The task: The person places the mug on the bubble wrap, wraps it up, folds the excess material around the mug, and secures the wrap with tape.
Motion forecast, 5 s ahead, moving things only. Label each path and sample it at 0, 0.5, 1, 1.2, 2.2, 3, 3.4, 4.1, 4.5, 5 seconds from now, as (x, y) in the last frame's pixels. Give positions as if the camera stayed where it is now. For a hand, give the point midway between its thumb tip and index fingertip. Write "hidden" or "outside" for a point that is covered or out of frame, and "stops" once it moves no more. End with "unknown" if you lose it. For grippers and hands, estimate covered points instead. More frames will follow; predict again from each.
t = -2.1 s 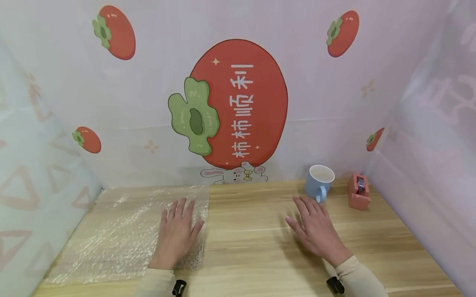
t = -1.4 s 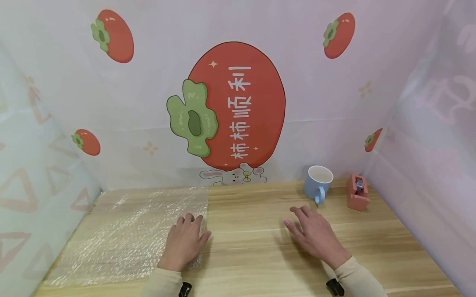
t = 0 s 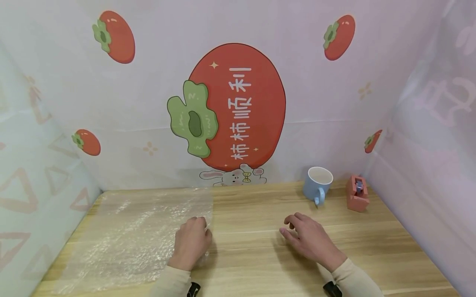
clear bubble wrap sheet: (148, 233) (162, 234) (173, 234) (179, 234) (183, 235) (183, 235) (183, 235) (190, 235) (204, 234) (220, 232)
left hand: (201, 235) (217, 232) (229, 236) (234, 238) (236, 236) (211, 229) (202, 229) (189, 228) (190, 229) (197, 229)
right hand: (279, 229) (279, 231) (277, 231) (277, 231) (268, 237) (247, 244) (241, 241) (246, 240) (259, 238) (275, 237)

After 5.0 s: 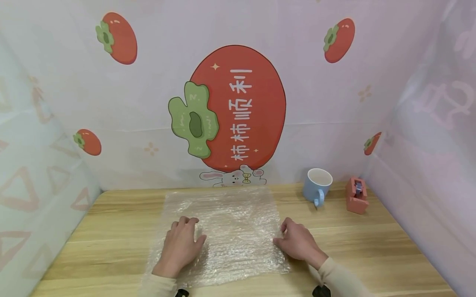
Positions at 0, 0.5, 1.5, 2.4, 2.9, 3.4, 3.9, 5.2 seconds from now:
clear bubble wrap sheet: (219, 233) (233, 232) (249, 230) stops
left hand: (197, 230) (204, 232) (211, 239) (213, 246) stops
right hand: (275, 238) (287, 238) (302, 237) (311, 219) (319, 199) (322, 186) (322, 183) (319, 188)

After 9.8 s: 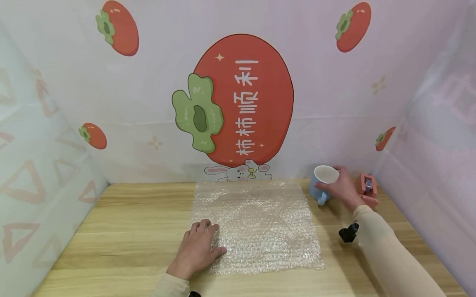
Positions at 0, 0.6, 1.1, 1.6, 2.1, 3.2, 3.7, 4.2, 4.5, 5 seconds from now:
right hand: (322, 176) (315, 175) (313, 175) (315, 175) (317, 175) (315, 175) (311, 177) stops

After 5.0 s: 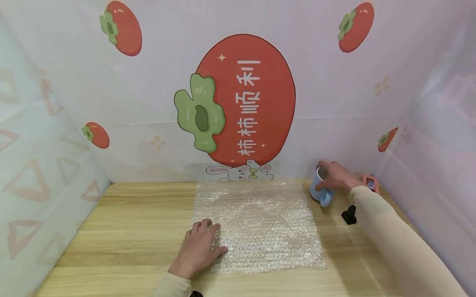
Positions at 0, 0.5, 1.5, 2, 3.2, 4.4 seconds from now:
light blue mug: (324, 184) (323, 184) (302, 194) (291, 200) (275, 208) (258, 210)
right hand: (313, 179) (312, 180) (291, 190) (280, 196) (263, 205) (246, 208)

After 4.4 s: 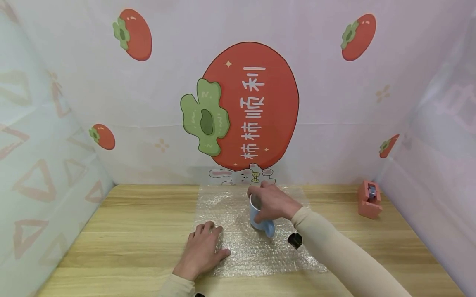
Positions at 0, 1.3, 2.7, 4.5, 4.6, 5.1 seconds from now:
right hand: (249, 211) (243, 212) (242, 211) (275, 209) (278, 212) (287, 237)

